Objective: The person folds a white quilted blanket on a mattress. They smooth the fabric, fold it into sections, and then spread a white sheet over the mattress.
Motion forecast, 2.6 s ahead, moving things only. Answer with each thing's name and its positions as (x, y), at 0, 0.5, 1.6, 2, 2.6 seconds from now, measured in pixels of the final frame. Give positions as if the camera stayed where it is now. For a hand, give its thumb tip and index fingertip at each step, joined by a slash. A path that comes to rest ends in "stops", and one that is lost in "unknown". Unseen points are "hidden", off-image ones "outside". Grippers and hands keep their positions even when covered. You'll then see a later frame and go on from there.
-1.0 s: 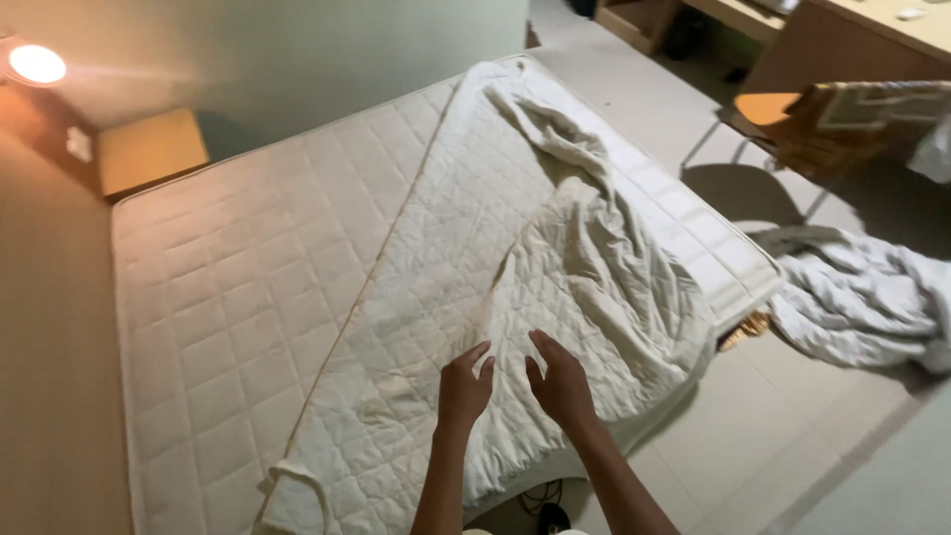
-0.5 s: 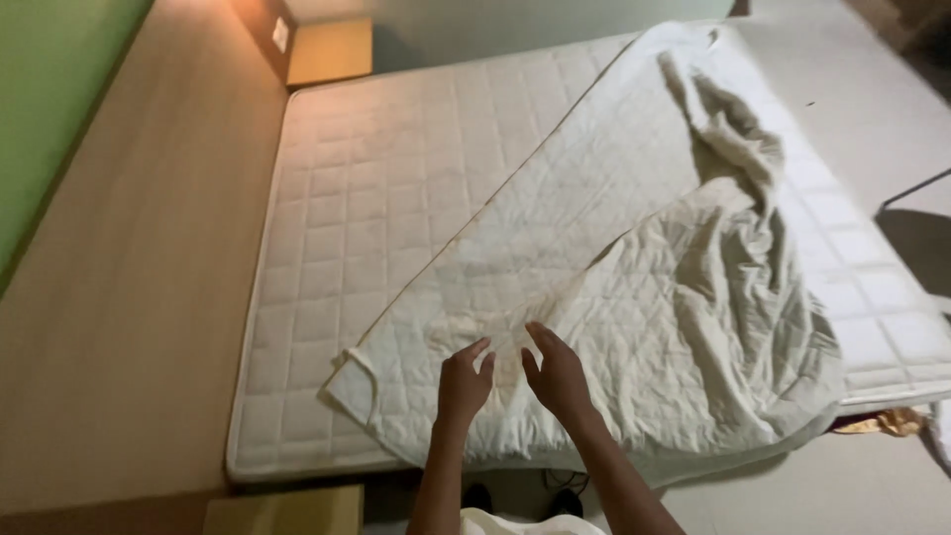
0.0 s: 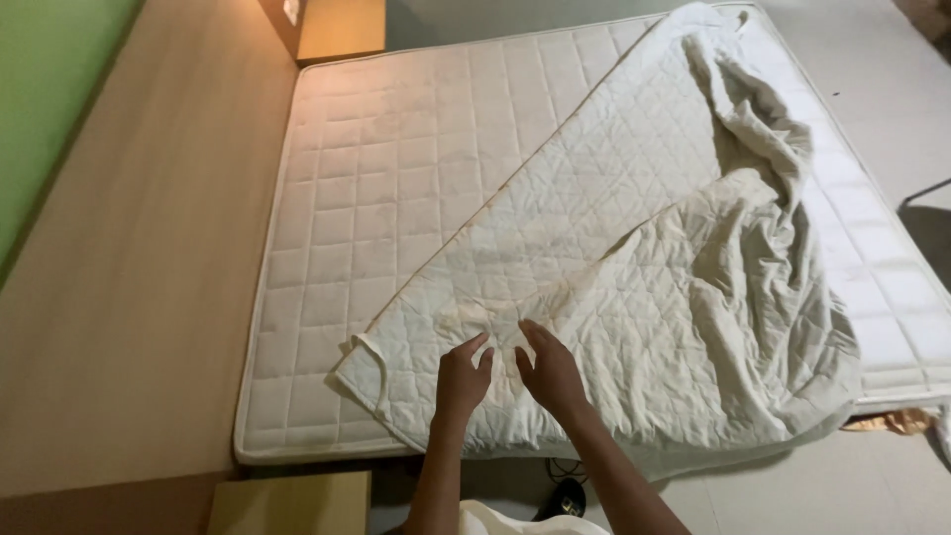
white quilted blanket: (621, 267) (621, 267) (621, 267) (596, 308) (599, 327)
left hand: (491, 349)/(484, 333) (410, 326)/(411, 313) (397, 356)/(394, 345) (419, 369)/(412, 353) (424, 365)/(415, 348)
right hand: (518, 350)/(522, 322) (445, 328)/(451, 304) (429, 348)/(434, 330) (444, 358)/(449, 342) (446, 355)/(450, 336)

